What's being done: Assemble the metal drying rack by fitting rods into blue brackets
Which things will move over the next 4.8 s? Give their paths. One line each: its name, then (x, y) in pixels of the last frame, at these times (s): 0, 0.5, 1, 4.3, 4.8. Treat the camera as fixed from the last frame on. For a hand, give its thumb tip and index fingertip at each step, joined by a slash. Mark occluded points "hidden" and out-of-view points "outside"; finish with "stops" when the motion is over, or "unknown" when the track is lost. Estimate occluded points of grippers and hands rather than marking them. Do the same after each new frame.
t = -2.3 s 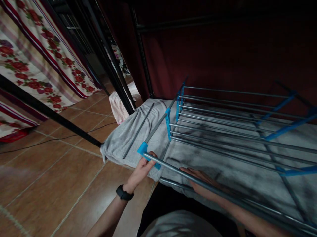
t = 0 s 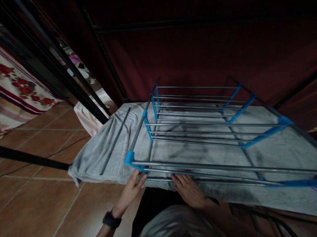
silver metal rod: (206, 176) (200, 173) (205, 178) (190, 173) (193, 171)
left hand: (146, 176)/(146, 172) (142, 169)/(141, 169) (144, 175)/(144, 170) (149, 169)/(147, 169) (148, 168)/(146, 169)
right hand: (179, 187)/(170, 179) (178, 180)/(167, 172) (180, 180)/(167, 173) (172, 176)/(173, 174) (172, 173)/(170, 172)

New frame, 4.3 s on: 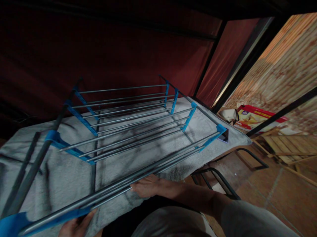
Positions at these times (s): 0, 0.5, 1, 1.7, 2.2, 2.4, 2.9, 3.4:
silver metal rod: (151, 176) (153, 174) (154, 175) (161, 171) (158, 172) stops
left hand: (95, 209)/(94, 209) (94, 208)/(93, 210) (96, 209)/(93, 213) (94, 211)/(93, 215) (89, 213)/(89, 207) stops
right hand: (132, 193)/(133, 191) (130, 191)/(130, 190) (135, 191)/(137, 188) (134, 190)/(135, 188) (128, 192)/(125, 185) (130, 191)/(129, 189) (128, 192)/(129, 190) (126, 192)/(128, 192)

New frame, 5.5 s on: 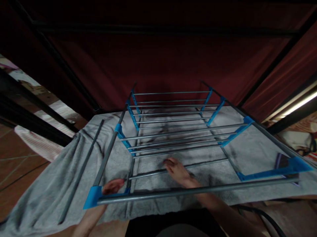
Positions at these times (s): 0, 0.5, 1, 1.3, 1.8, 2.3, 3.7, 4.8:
silver metal rod: (177, 151) (175, 152) (172, 152) (171, 152) (175, 143) stops
left hand: (116, 190)/(122, 186) (134, 162)/(134, 157) (136, 159)/(134, 158) (132, 159)/(131, 158) (132, 152)/(128, 148) (133, 151)/(132, 147) (130, 145)/(126, 140) (125, 138)/(127, 137)
right hand: (167, 167)/(163, 165) (172, 155)/(168, 153) (171, 155)/(167, 153) (177, 156)/(171, 152) (181, 143)/(180, 142) (176, 146)/(179, 146) (179, 137)/(176, 131) (179, 131)/(176, 127)

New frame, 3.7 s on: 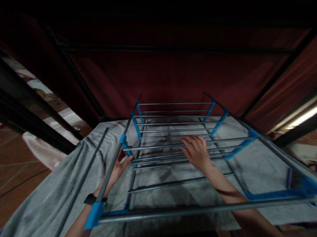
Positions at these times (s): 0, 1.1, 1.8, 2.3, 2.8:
left hand: (133, 155)/(130, 150) (129, 148)/(131, 147) (128, 147)/(131, 147) unknown
right hand: (184, 149)/(180, 142) (184, 143)/(180, 139) (183, 143)/(180, 140) (182, 143)/(178, 139) (183, 167)/(176, 167)

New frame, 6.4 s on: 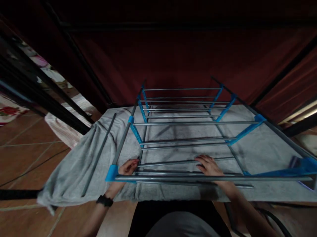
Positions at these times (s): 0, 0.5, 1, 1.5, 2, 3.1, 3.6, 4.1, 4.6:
silver metal rod: (187, 161) (189, 150) (178, 142) (179, 139) (179, 138) (190, 132) stops
left hand: (138, 164)/(139, 162) (132, 151)/(133, 149) (137, 147)/(136, 144) (142, 144)/(140, 141) (142, 142)/(140, 140) (141, 137)/(137, 132) (140, 137)/(139, 135) (140, 137)/(139, 133) (138, 129)/(139, 129)
right hand: (200, 165)/(196, 161) (202, 154)/(197, 151) (197, 142)/(192, 140) (200, 138)/(196, 135) (200, 136)/(197, 134) (178, 138)/(169, 135) (181, 138)/(169, 135) (147, 139)/(141, 134) (143, 137)/(139, 138)

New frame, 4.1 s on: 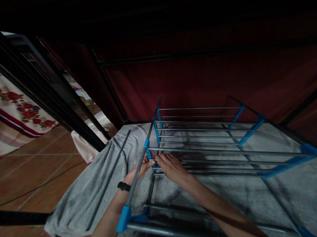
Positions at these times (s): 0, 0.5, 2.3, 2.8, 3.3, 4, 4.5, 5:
metal drying rack with blue brackets: (206, 155) (204, 155) (206, 154) (199, 154) (199, 154) (201, 145) (198, 146) (198, 145)
silver metal rod: (213, 162) (212, 161) (211, 159) (213, 161) (221, 160) (208, 156) (204, 157) (203, 157)
left hand: (155, 162)/(154, 156) (153, 153)/(154, 151) (144, 148)/(154, 146) unknown
right hand: (162, 164)/(155, 158) (158, 161)/(153, 161) (160, 163)/(156, 153) (217, 161)/(213, 154) (290, 175)/(301, 168) (295, 157)/(293, 151) (290, 160)/(289, 153) (289, 161)/(290, 151)

